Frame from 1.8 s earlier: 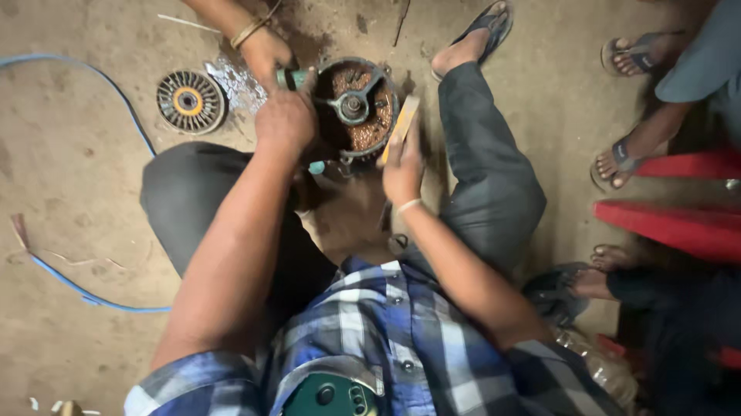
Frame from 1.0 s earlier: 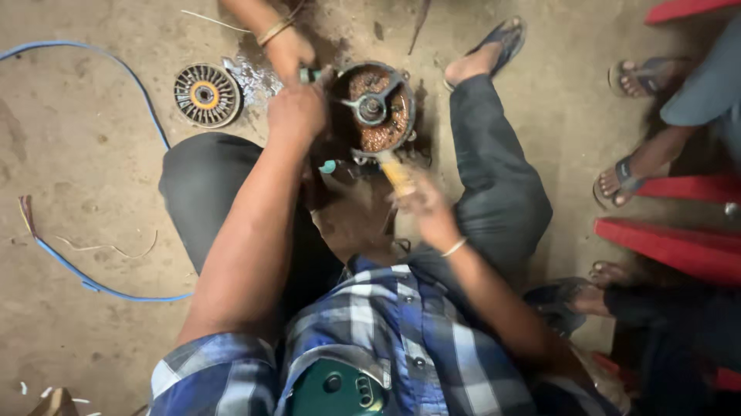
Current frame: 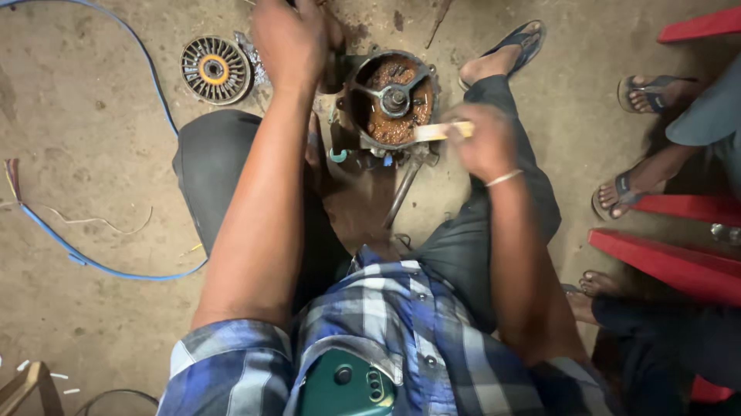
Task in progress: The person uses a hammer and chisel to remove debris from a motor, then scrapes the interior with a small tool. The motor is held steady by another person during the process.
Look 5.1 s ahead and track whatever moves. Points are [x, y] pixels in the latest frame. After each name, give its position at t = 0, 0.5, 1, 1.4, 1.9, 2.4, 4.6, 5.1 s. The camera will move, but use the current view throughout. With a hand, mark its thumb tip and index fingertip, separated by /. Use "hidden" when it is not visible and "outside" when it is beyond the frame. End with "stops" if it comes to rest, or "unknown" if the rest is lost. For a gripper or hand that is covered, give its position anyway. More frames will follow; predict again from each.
yellow utility knife: [445, 131] [455, 146] [404, 163] [440, 165] [435, 130] [384, 162] [388, 158] [395, 161]
right hand: [435, 133]/[435, 124] [456, 145]/[462, 136] [418, 152]/[417, 144] [441, 163]/[444, 159] [434, 133]/[435, 129] [371, 168]/[375, 163] [385, 166]/[386, 164] [402, 177]/[397, 168]

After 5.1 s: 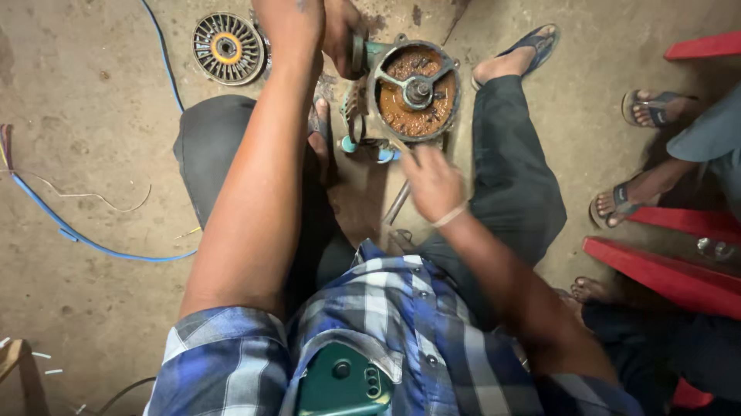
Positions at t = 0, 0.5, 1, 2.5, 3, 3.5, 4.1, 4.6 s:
yellow utility knife: [408, 155] [481, 155] [438, 177] [411, 149] [386, 97] [480, 149] [468, 142] [440, 162]
right hand: [413, 172]/[409, 162] [485, 161]/[482, 156] [442, 169]/[445, 155] [404, 152]/[407, 131] [388, 106]/[392, 85] [478, 147]/[484, 132] [461, 144]/[470, 129] [439, 163]/[447, 146]

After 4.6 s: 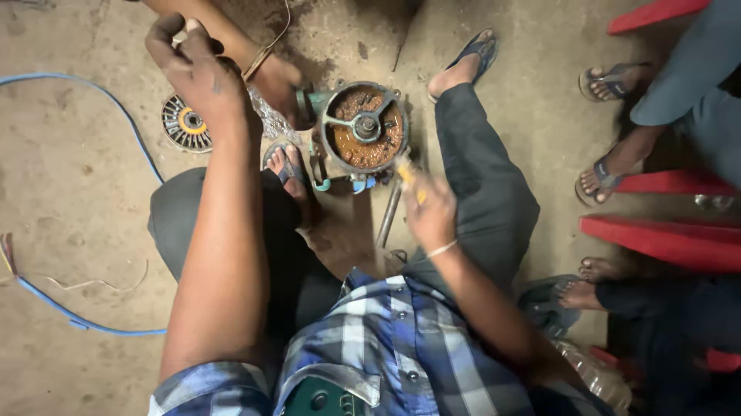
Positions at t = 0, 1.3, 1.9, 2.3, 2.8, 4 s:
yellow utility knife: [410, 181] [412, 159] [430, 157] [422, 127] [476, 91] [421, 141]
left hand: [191, 26]/[182, 19] [195, 29]/[185, 23] [203, 28]/[193, 23] stops
right hand: [410, 183]/[413, 166] [405, 163]/[412, 142] [422, 163]/[431, 146] [403, 124]/[409, 130] [455, 91]/[450, 104] [419, 146]/[425, 129]

